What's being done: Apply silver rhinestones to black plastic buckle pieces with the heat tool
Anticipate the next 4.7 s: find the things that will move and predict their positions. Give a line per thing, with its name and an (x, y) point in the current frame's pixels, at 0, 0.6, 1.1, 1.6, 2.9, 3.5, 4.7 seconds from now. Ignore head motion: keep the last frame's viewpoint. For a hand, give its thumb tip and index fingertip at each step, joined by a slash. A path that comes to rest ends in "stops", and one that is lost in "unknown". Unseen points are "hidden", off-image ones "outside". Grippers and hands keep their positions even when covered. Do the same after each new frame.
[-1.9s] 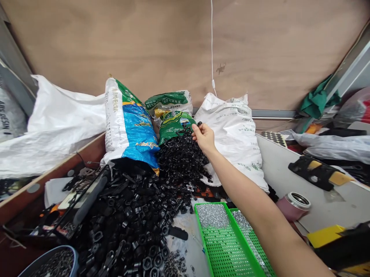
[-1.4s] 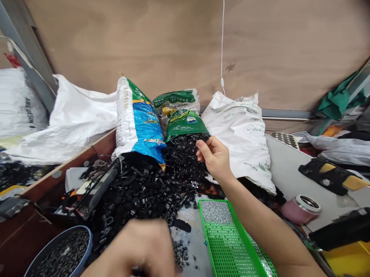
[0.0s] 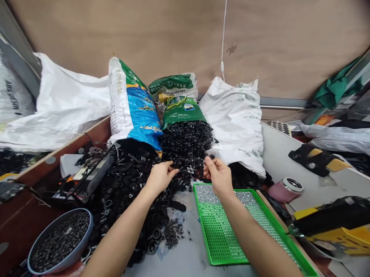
black plastic linkage with knobbed arms: (208, 161) (183, 217) (170, 224) (176, 228) (178, 233) (185, 235) (186, 241)
left hand: (177, 168)/(177, 167) (185, 214)/(185, 221) (171, 227)/(169, 222) (174, 230)/(178, 225) (175, 229)/(173, 224) (182, 236)/(177, 227) (184, 243)/(181, 232)
right hand: (206, 156)/(208, 167) (183, 205)/(192, 214) (192, 233)/(194, 235) (183, 231)/(181, 231) (194, 226)/(191, 227) (190, 226)/(188, 225) (192, 232)/(189, 233)

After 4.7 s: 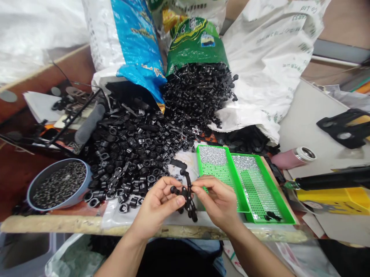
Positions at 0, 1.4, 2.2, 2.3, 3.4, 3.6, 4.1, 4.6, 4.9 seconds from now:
black plastic linkage with knobbed arms: (187, 197) (199, 168) (202, 169) (198, 173) (191, 181) (191, 180) (192, 179) (193, 175) (188, 176)
black plastic housing: hidden hidden (181, 182) (184, 187) (185, 180) (185, 180) (186, 174) (190, 171) (186, 173)
left hand: (186, 199)/(182, 189) (149, 128)/(150, 131) (182, 178)/(179, 168) (184, 181)/(184, 174) (188, 178)/(185, 162) (188, 176)/(186, 161) (193, 183)/(187, 163) (197, 172)/(192, 165) (192, 172)/(188, 168)
right hand: (193, 189)/(191, 190) (200, 169)/(199, 169) (200, 170)/(199, 169) (198, 172)/(200, 166) (189, 177)/(195, 173) (189, 178)/(195, 173) (188, 176)/(197, 173) (196, 171)/(198, 163) (216, 134)/(220, 133)

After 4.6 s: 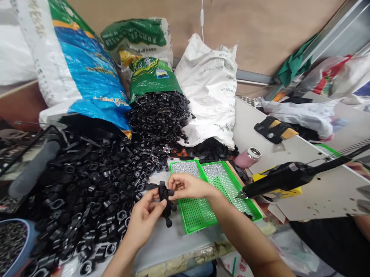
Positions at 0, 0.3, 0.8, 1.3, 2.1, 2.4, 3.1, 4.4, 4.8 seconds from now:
black plastic linkage with knobbed arms: (167, 202) (162, 206) (160, 205) (166, 225) (166, 203) (168, 222) (176, 251) (179, 219) (178, 218)
black plastic housing: (164, 199) (159, 203) (158, 203) (161, 219) (162, 201) (167, 220) (174, 246) (178, 218) (179, 221)
flat black plastic cover: hidden hidden (195, 159) (165, 216) (163, 197) (166, 216) (173, 243) (179, 217) (180, 220)
black corded electric screwdriver tool: (277, 178) (277, 178) (277, 178) (277, 178) (277, 178) (277, 178) (277, 178) (221, 174) (219, 194)
left hand: (169, 200)/(166, 190) (164, 200)/(162, 196) (162, 201)/(161, 193) (152, 198)/(169, 202) (160, 207)/(158, 196) (156, 222)/(161, 213) (167, 253)/(173, 226) (182, 222)/(179, 208) (183, 224)/(181, 209)
right hand: (168, 198)/(172, 187) (187, 152)/(192, 150) (200, 157)/(197, 157) (162, 210)/(162, 215) (170, 209)/(166, 202) (180, 203)/(170, 202) (185, 225)/(175, 223) (200, 173)/(206, 172) (187, 196)/(192, 189)

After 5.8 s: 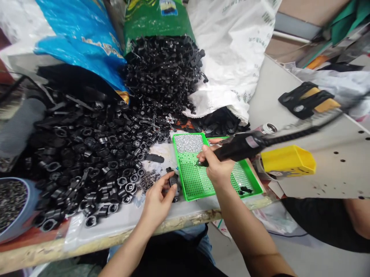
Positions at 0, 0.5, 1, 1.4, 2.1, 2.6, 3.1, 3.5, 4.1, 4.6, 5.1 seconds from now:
black plastic linkage with knobbed arms: (173, 184) (175, 184) (175, 184) (175, 184) (175, 191) (176, 192) (175, 194) (175, 193) (132, 196) (131, 179) (151, 176)
black plastic housing: (173, 184) (174, 183) (174, 183) (174, 183) (175, 190) (175, 190) (174, 193) (174, 190) (130, 195) (129, 178) (148, 176)
flat black plastic cover: (174, 182) (175, 182) (175, 181) (175, 181) (175, 188) (176, 188) (175, 191) (175, 189) (131, 193) (130, 175) (150, 173)
black corded electric screwdriver tool: (235, 148) (226, 149) (232, 176) (212, 181) (227, 143) (238, 154) (204, 169) (224, 172) (335, 187) stops
left hand: (175, 186)/(173, 174) (176, 184)/(174, 173) (177, 185)/(175, 174) (178, 184)/(176, 174) (179, 186)/(174, 177) (179, 187)/(176, 178) (178, 188)/(177, 181) (179, 188)/(177, 178) (134, 204)/(122, 178) (135, 190)/(120, 163) (149, 189)/(141, 163)
right hand: (200, 149)/(209, 146) (201, 147)/(208, 146) (194, 173)/(202, 166) (178, 182)/(185, 183) (201, 143)/(207, 141) (200, 151)/(207, 147) (173, 168)/(181, 170) (190, 167)/(195, 160) (158, 161)/(151, 160) (142, 181)/(137, 176) (155, 180)/(157, 170)

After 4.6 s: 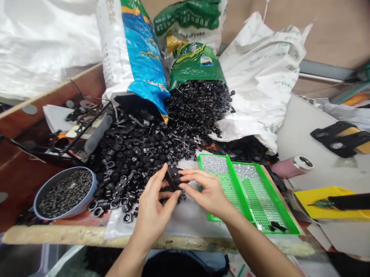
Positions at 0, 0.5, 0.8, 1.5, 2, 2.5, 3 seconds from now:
black plastic linkage with knobbed arms: (175, 181) (191, 181) (195, 184) (234, 199) (235, 201) (236, 201) (232, 202)
black plastic housing: (173, 179) (189, 180) (194, 184) (234, 199) (234, 200) (235, 201) (231, 202)
flat black plastic cover: (174, 177) (191, 178) (195, 182) (236, 199) (236, 201) (237, 201) (233, 202)
black corded electric screwdriver tool: (350, 202) (350, 202) (350, 202) (343, 187) (331, 193) (366, 200) (362, 199)
left hand: (176, 190)/(168, 166) (188, 192)/(188, 168) (193, 194)/(197, 172) (244, 203)/(237, 195) (244, 204)/(236, 197) (244, 204)/(238, 198) (242, 204)/(234, 198)
right hand: (182, 184)/(180, 179) (194, 185)/(195, 178) (198, 186)/(201, 180) (286, 175)/(290, 173) (282, 179)/(283, 184) (296, 182)/(300, 185) (271, 185)/(274, 193)

